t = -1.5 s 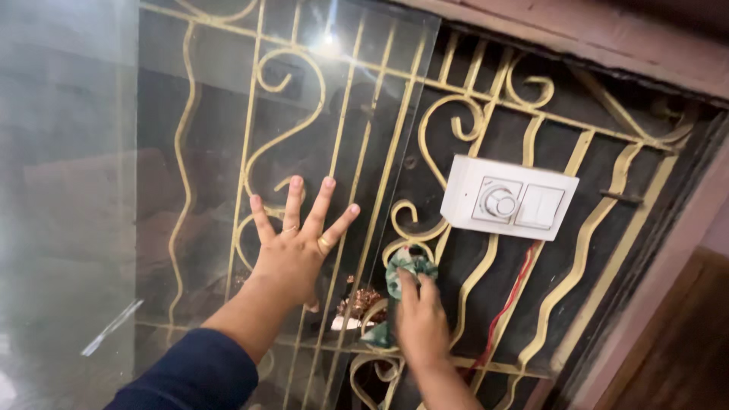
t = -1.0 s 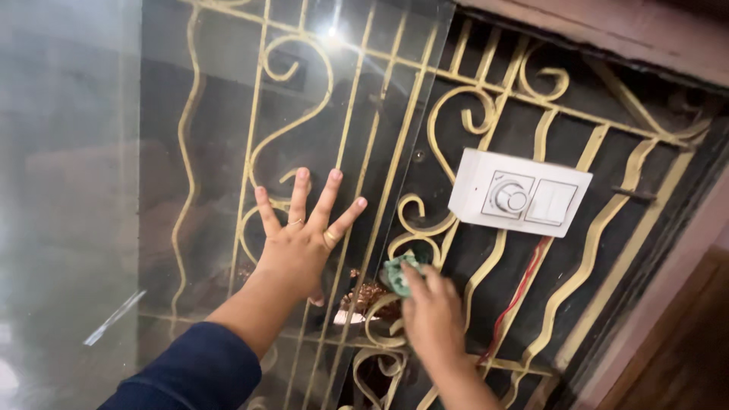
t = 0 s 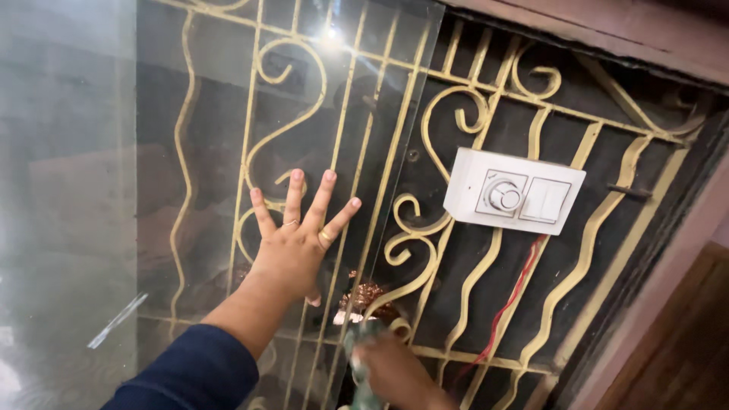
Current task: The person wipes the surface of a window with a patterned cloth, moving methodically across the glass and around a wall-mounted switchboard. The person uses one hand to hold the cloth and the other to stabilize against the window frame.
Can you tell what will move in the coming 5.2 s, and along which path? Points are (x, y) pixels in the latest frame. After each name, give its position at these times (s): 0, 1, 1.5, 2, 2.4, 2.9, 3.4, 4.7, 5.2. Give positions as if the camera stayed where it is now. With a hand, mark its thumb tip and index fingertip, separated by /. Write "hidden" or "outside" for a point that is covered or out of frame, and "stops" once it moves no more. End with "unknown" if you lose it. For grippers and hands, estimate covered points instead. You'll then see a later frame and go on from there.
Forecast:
green patterned cloth: (362, 353) (390, 341) (339, 368) (385, 345) (372, 389) (356, 354) (400, 324) (393, 346) (357, 392)
right hand: (378, 369)/(360, 363) (391, 374)/(374, 349) (371, 359)/(374, 331) (377, 359)/(377, 327) (384, 364)/(364, 332) (363, 369)/(364, 340) (398, 355)/(402, 317) (407, 345)/(402, 317) (360, 409)/(369, 375)

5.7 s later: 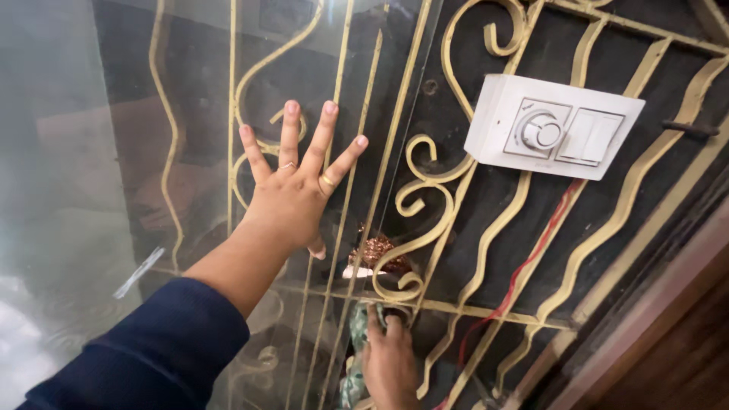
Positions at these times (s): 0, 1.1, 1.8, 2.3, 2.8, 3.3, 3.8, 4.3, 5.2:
green patterned cloth: (361, 342) outside (367, 405) (358, 372) (352, 341) (348, 338) (359, 329) (348, 325) (377, 334)
left hand: (314, 256)/(363, 138) (318, 251)/(364, 135) (298, 256)/(359, 203) (295, 269)/(346, 232) (296, 293)/(340, 238) (295, 275)/(343, 238) (295, 273)/(342, 236) (293, 272)/(341, 234) (290, 270)/(340, 234)
right hand: (367, 351)/(372, 310) (369, 377)/(357, 352) (376, 367)/(349, 335) (371, 350)/(354, 323) (371, 331)/(357, 315) (366, 338)/(359, 324) (381, 328)/(382, 325) (371, 329)/(385, 319) (387, 329)/(392, 320)

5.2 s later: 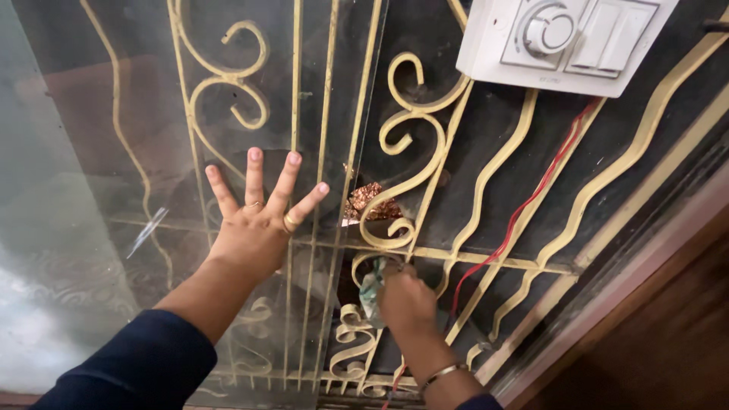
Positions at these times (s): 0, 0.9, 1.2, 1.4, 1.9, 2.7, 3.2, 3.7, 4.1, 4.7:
green patterned cloth: (375, 290) (371, 291) (384, 354) (382, 300) (374, 298) (368, 304) (371, 306) (376, 328) (355, 304) (365, 304)
right hand: (384, 286)/(390, 276) (390, 294)/(394, 274) (389, 359)/(395, 328) (394, 325)/(394, 281) (388, 304)/(395, 295) (396, 295)/(395, 291) (397, 311)/(399, 287) (388, 342)/(397, 311) (372, 294)/(389, 287) (379, 321)/(390, 285)

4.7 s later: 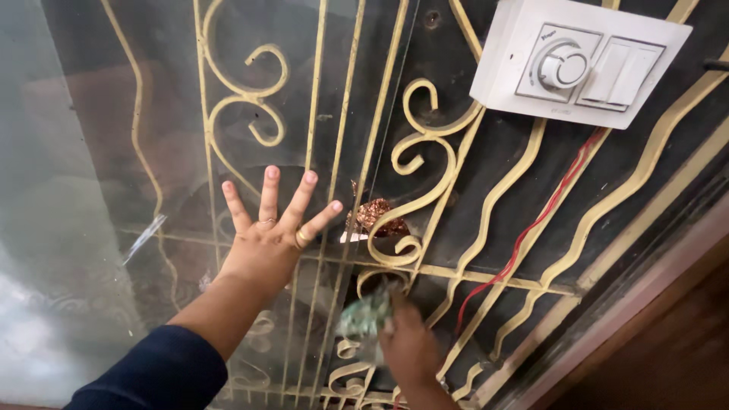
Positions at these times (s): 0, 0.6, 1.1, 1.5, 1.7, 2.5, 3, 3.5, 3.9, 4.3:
green patterned cloth: (367, 314) (350, 340) (364, 308) (359, 333) (364, 301) (366, 311) (366, 313) (376, 316) (388, 312) (392, 308)
right hand: (381, 332)/(393, 296) (369, 345)/(376, 333) (382, 303)/(396, 290) (371, 353)/(385, 319) (378, 304)/(393, 278) (387, 325)/(388, 307) (382, 312)/(392, 291) (398, 318)/(399, 302) (409, 315)/(398, 290) (413, 313)/(398, 284)

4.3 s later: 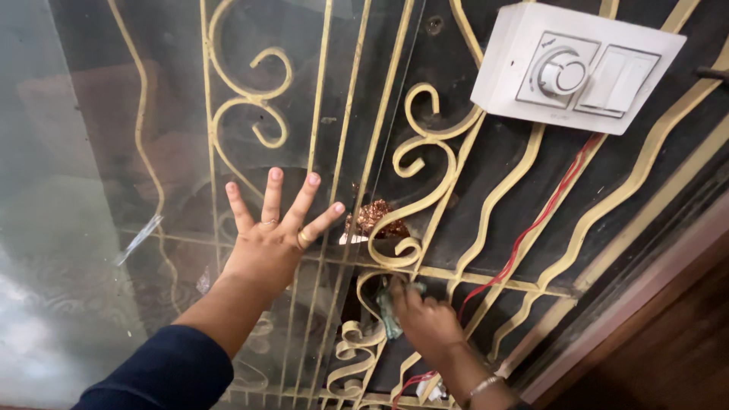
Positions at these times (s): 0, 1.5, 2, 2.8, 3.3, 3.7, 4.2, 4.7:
green patterned cloth: (392, 307) (366, 316) (384, 322) (384, 323) (378, 321) (360, 325) (384, 328) (395, 335)
left hand: (287, 239)/(343, 203) (292, 253)/(334, 209) stops
right hand: (413, 313)/(398, 284) (381, 315)/(383, 297) (390, 324)/(399, 288) (390, 321)/(404, 278) (398, 316)/(403, 283) (379, 298)/(390, 285) (395, 323)/(406, 279) (410, 319)/(419, 303)

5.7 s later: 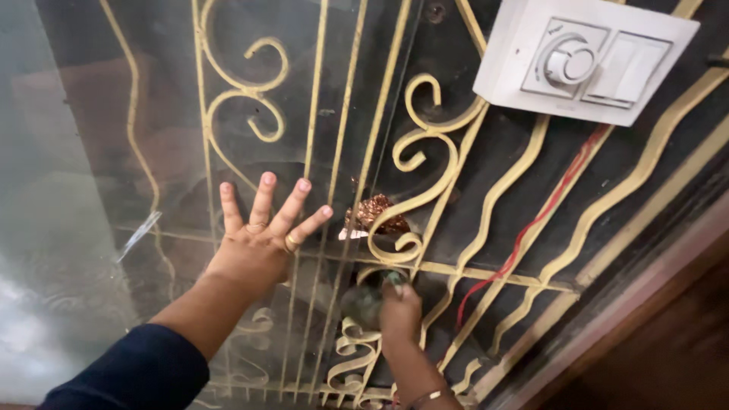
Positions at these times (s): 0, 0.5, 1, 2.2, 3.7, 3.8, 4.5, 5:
green patterned cloth: (370, 301) (376, 329) (350, 307) (357, 317) (367, 303) (368, 300) (379, 303) (380, 302)
right hand: (388, 283)/(387, 290) (383, 319)/(392, 295) (364, 325)/(362, 289) (377, 294)/(372, 271) (398, 298)/(373, 264) (403, 297)/(375, 263) (417, 309)/(389, 272) (421, 303)/(389, 272)

